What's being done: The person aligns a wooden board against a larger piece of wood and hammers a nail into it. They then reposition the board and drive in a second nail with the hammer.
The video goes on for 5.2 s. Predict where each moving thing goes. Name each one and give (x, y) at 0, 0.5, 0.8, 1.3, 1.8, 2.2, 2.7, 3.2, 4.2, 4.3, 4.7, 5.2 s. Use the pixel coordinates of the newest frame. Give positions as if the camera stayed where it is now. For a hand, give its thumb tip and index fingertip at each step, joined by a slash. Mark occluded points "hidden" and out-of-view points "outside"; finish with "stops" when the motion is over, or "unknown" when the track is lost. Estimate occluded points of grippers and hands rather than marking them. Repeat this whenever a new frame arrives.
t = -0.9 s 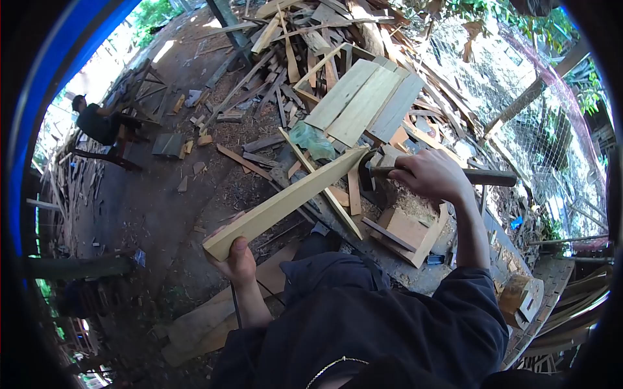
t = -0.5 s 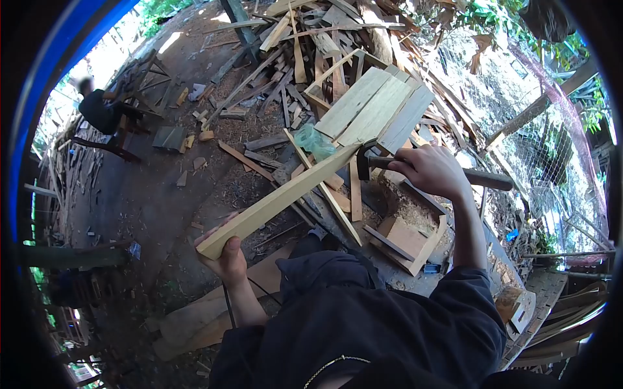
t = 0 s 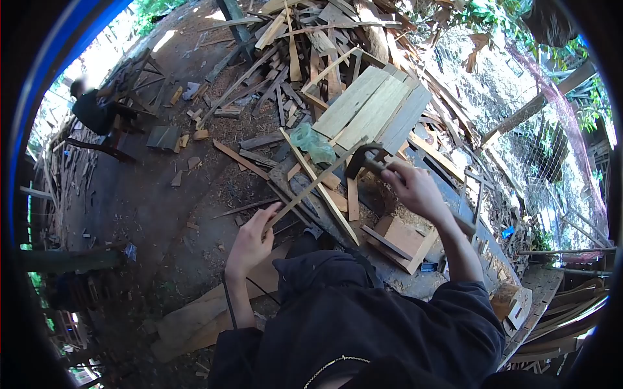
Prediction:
pale wooden board: (317, 181) (352, 202) (360, 212) (388, 215) (415, 214) (422, 222) (427, 218) (421, 232) (422, 236) (424, 236) (428, 233) (428, 233)
claw hammer with wooden handle: (406, 185) (394, 231) (410, 234) (433, 272) (419, 289) (415, 294) (418, 298) (429, 280) (424, 286) (427, 280) (437, 258) (445, 248)
left hand: (275, 227)/(277, 208) (332, 237)/(332, 219) (337, 236)/(338, 223) (374, 216)/(372, 205) (406, 220)/(402, 213) (413, 227)/(410, 220) (418, 203)/(417, 201) (435, 223)/(423, 218) (427, 218)/(425, 216) (429, 218)/(427, 217) (430, 212)/(423, 202) (452, 220)/(451, 218)
right hand: (385, 173)/(389, 173) (384, 212)/(383, 214) (411, 219)/(411, 223) (439, 250)/(435, 258) (429, 267)/(424, 276) (424, 276)/(419, 281) (427, 283)/(421, 289) (431, 264)/(434, 267) (429, 274)/(425, 277) (431, 268)/(427, 272) (438, 247)/(436, 252) (440, 238)/(444, 240)

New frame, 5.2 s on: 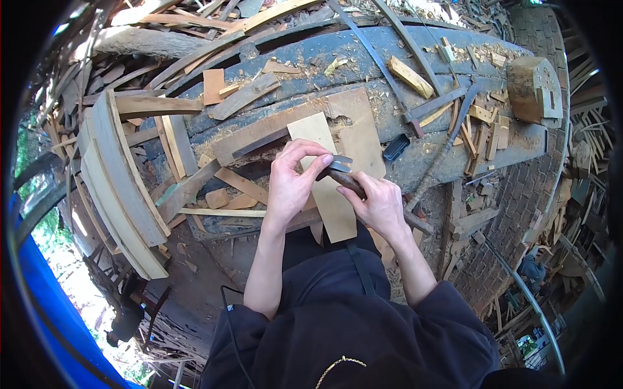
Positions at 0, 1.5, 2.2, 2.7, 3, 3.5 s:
pale wooden board: (325, 185) (322, 156) stops
claw hammer with wooden handle: (366, 193) (348, 121) stops
left hand: (330, 158)/(326, 154) (305, 148)/(305, 151) stops
right hand: (342, 190)/(354, 180) (326, 123)/(331, 112) (325, 123)/(331, 113) stops

